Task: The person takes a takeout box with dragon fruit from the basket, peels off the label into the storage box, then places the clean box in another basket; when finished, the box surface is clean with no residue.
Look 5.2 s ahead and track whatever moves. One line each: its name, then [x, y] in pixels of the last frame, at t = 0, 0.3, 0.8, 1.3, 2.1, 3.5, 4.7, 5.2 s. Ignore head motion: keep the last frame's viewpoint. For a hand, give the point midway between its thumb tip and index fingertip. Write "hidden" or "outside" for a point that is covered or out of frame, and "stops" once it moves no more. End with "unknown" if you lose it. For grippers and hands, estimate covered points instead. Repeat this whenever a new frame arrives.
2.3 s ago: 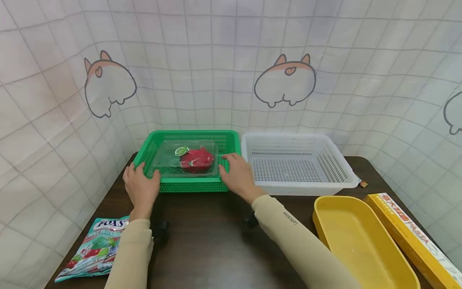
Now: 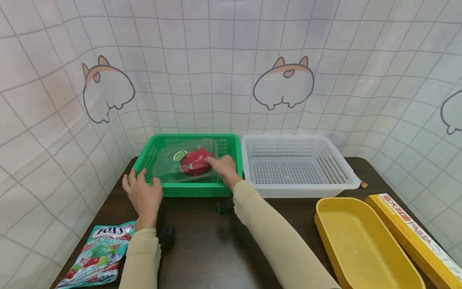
clear plastic takeout box with dragon fruit: [184, 161] [185, 160] [192, 157] [207, 148] [224, 175] [243, 225] [238, 224] [237, 223]
round green and white label: [180, 156] [180, 156] [189, 148] [207, 134] [224, 160] [237, 215] [233, 214] [233, 214]
left hand: [152, 172] [152, 172] [152, 172] [152, 173] [152, 173] [213, 204] [204, 207] [203, 208]
right hand: [212, 162] [214, 160] [218, 154] [239, 145] [263, 166] [277, 217] [271, 218] [257, 215]

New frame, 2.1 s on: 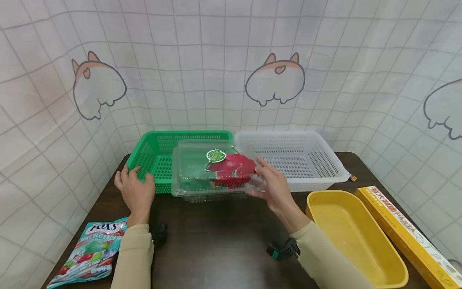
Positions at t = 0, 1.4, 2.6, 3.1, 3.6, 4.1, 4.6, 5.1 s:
clear plastic takeout box with dragon fruit: [216, 170] [234, 220] [231, 218] stops
round green and white label: [216, 156] [230, 209] [225, 209] [225, 209] [226, 208] [225, 205] [228, 202] [244, 195]
left hand: [145, 170] [206, 199] [197, 202] stops
right hand: [255, 161] [269, 210] [263, 212] [249, 209] [229, 208] [230, 206] [232, 202] [248, 196]

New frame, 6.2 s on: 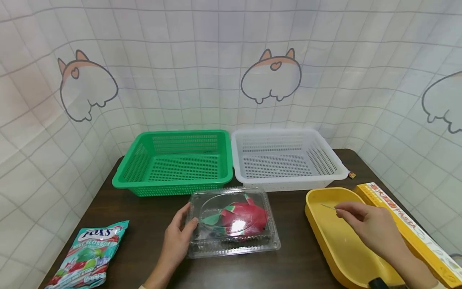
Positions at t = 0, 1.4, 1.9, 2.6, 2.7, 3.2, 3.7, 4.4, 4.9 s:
clear plastic takeout box with dragon fruit: [232, 222] [231, 223] [232, 222] [232, 222] [232, 222] [233, 224] [231, 227] [234, 229] [249, 190]
round green and white label: [329, 206] [334, 227] stops
left hand: [195, 206] [195, 206] [195, 206] [194, 205] [192, 206] [200, 211] [191, 208] [196, 207] [203, 176]
right hand: [331, 208] [336, 223] [335, 220] [291, 207] [289, 203] [307, 169] [327, 157] [329, 161] [328, 161]

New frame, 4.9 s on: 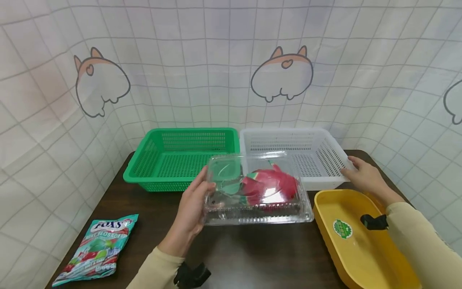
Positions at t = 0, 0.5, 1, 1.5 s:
clear plastic takeout box with dragon fruit: [256, 189] [283, 155] [290, 150] [288, 156]
left hand: [211, 173] [241, 143] [251, 136] [259, 139]

